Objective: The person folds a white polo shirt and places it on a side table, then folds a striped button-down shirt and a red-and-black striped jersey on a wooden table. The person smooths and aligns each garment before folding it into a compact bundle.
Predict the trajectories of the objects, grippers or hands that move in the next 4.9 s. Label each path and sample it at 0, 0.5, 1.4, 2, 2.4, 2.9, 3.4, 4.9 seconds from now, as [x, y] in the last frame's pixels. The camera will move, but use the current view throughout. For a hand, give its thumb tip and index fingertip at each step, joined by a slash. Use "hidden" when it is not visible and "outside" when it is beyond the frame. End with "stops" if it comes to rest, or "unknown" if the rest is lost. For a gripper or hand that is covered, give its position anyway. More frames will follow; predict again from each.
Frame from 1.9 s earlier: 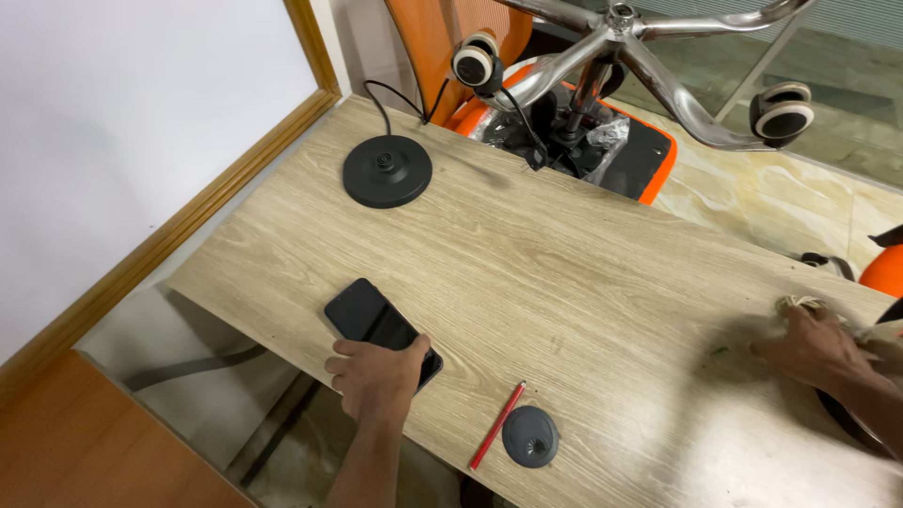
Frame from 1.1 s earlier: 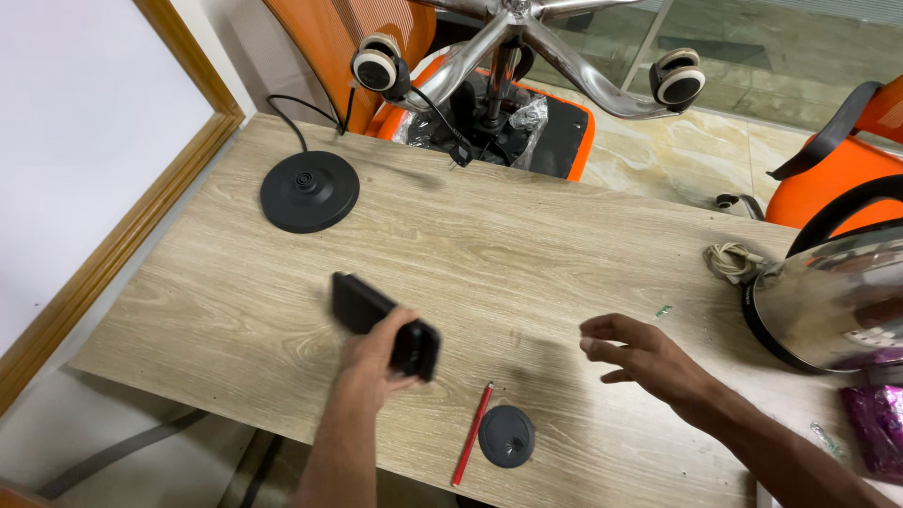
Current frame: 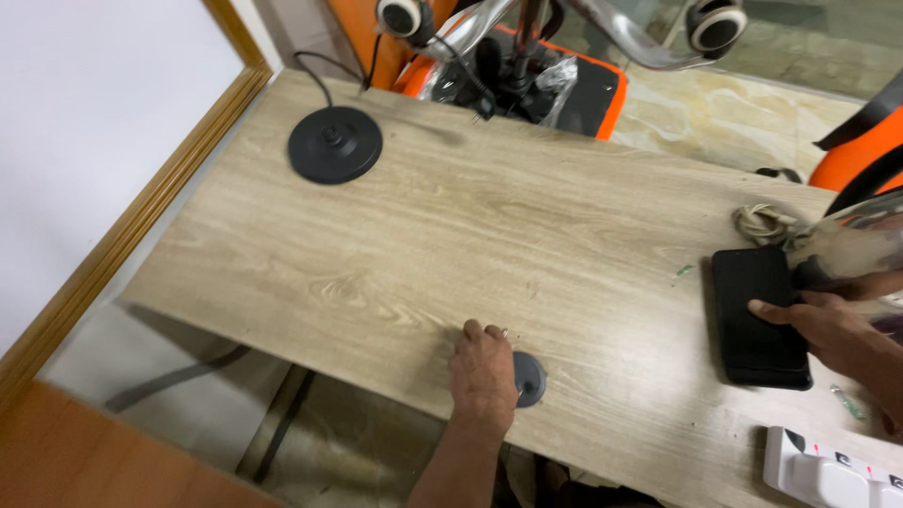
black smartphone stack: [758, 316] [760, 304] [803, 358] [803, 358] hidden hidden hidden hidden
red pencil: hidden [517, 357] [792, 402] hidden hidden hidden hidden hidden
white polo shirt with blue trim: hidden hidden outside outside outside outside outside [390, 334]
left hand: [497, 378]/[485, 340] [519, 364]/[507, 355] [792, 404]/[760, 377] outside outside outside outside [275, 383]/[255, 351]
right hand: [754, 303]/[796, 308] [753, 296]/[797, 301] [762, 343]/[757, 356] [710, 332]/[733, 312] outside outside outside [508, 361]/[536, 351]

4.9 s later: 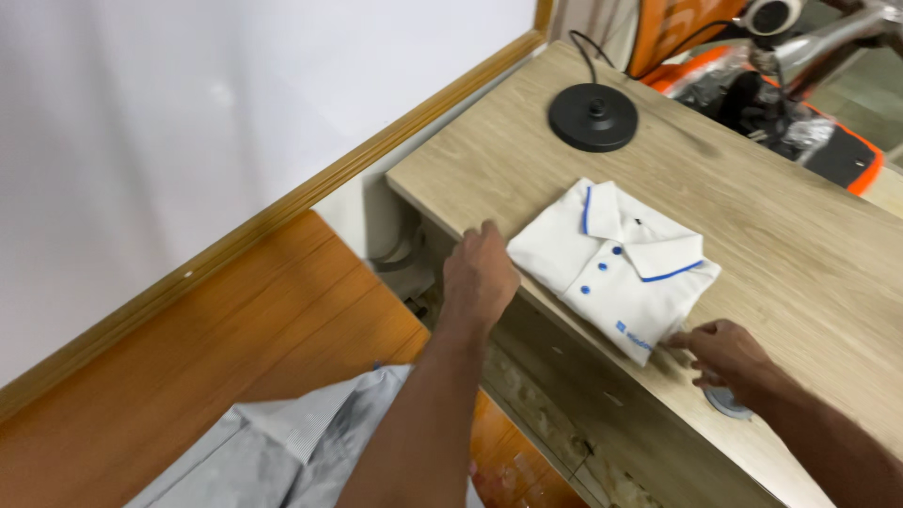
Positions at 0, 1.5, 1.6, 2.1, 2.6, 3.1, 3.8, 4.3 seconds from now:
left hand: [502, 265]/[490, 235] outside outside outside outside outside/[467, 497] outside outside
right hand: [668, 342]/[689, 347] outside outside [594, 471]/[615, 463] [696, 438]/[718, 426] [682, 439]/[696, 420] [689, 412]/[706, 385] [562, 444]/[570, 403]

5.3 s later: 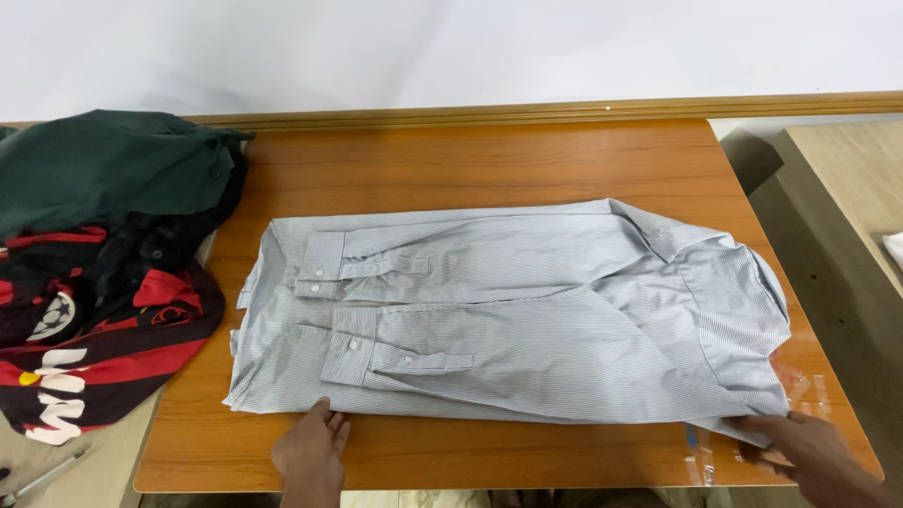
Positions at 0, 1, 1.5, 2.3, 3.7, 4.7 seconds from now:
striped button-down shirt: [511, 316] [504, 315] [501, 323] [523, 329] [556, 314] [558, 318]
left hand: [321, 403]/[324, 414] [325, 427]/[329, 436] [302, 402]/[307, 409] [303, 416]/[303, 419] [325, 402]/[322, 399] [309, 395]/[315, 401]
right hand: [764, 453]/[723, 416] [735, 416]/[733, 408] [745, 464]/[727, 428] [755, 437]/[743, 412] [782, 404]/[774, 410] [789, 392]/[778, 404]

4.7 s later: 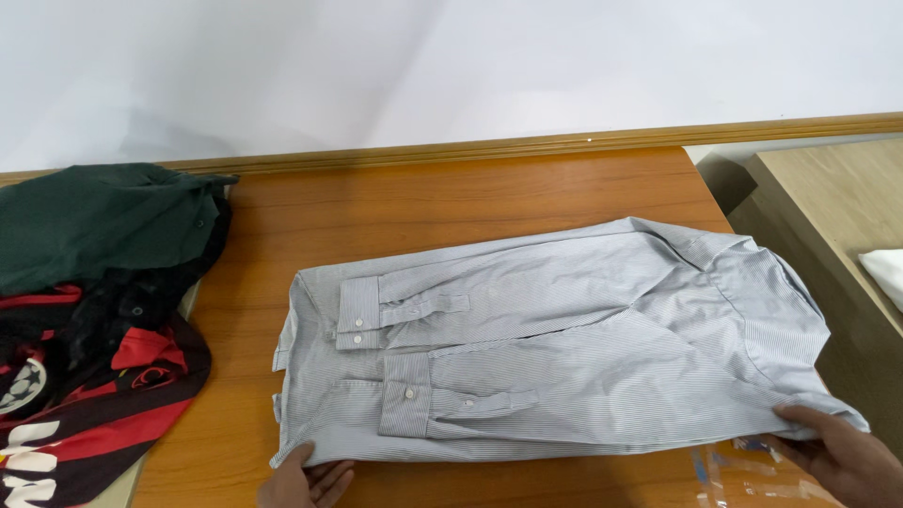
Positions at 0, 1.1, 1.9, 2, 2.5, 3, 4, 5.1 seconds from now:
striped button-down shirt: [557, 349] [544, 300] [552, 316] [552, 327] [558, 366] [559, 361] [561, 361] [557, 398]
left hand: [306, 448]/[312, 453] [303, 315]/[326, 317] [388, 368]/[353, 340] [385, 381]/[350, 351] [340, 429]/[294, 412] [270, 426]/[259, 445] [328, 354]/[314, 312] [332, 436]/[333, 428]
right hand: [783, 405]/[774, 418] [761, 292]/[751, 297] [661, 342]/[694, 314] [662, 350]/[694, 331] [667, 393]/[706, 365] [638, 385]/[676, 341] [651, 294]/[660, 253] [708, 388]/[696, 368]

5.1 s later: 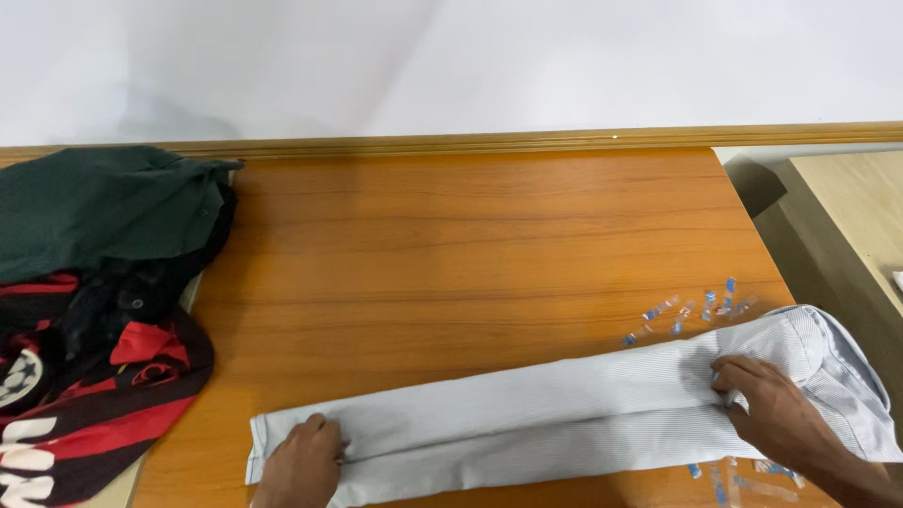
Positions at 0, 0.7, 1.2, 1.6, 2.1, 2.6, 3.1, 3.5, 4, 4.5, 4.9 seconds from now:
striped button-down shirt: [571, 416] [575, 421] [554, 348] [565, 333] [552, 327] [529, 333] [535, 329] [532, 329] stops
left hand: [334, 444]/[335, 437] [340, 454]/[329, 417] [309, 351]/[313, 340] [376, 361]/[339, 326] [361, 355]/[327, 326] [308, 335]/[286, 316] [302, 306]/[297, 295] [291, 309]/[293, 330] [282, 300]/[287, 312] [271, 325]/[285, 320] [277, 330]/[281, 320]
right hand: [731, 412]/[720, 389] [710, 376]/[683, 330] [706, 298]/[709, 283] [662, 328]/[679, 294] [526, 351]/[547, 290] [468, 396]/[490, 312] [467, 404]/[490, 320] stops

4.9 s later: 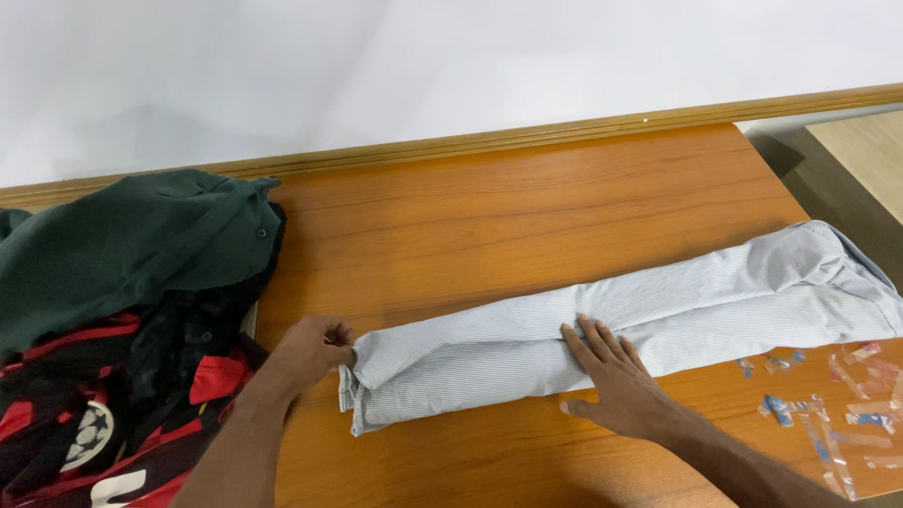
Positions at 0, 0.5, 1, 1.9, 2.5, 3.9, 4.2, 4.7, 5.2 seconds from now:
striped button-down shirt: [615, 329] [616, 327] [619, 325] [617, 323] [606, 345] [604, 316] stops
left hand: [350, 360]/[351, 349] [358, 350]/[310, 388] [380, 363]/[357, 375] [370, 354]/[373, 336] [372, 343]/[375, 335] [544, 326]/[523, 283] [515, 334]/[480, 287] [419, 371]/[366, 328] [315, 422]/[280, 397]
right hand: [565, 409]/[569, 326] [567, 407]/[566, 323] [573, 409]/[568, 325] [586, 410]/[581, 348] [784, 268]/[789, 291] [553, 354]/[545, 299] [610, 325]/[616, 271] [697, 316]/[714, 266] [693, 315]/[718, 275]

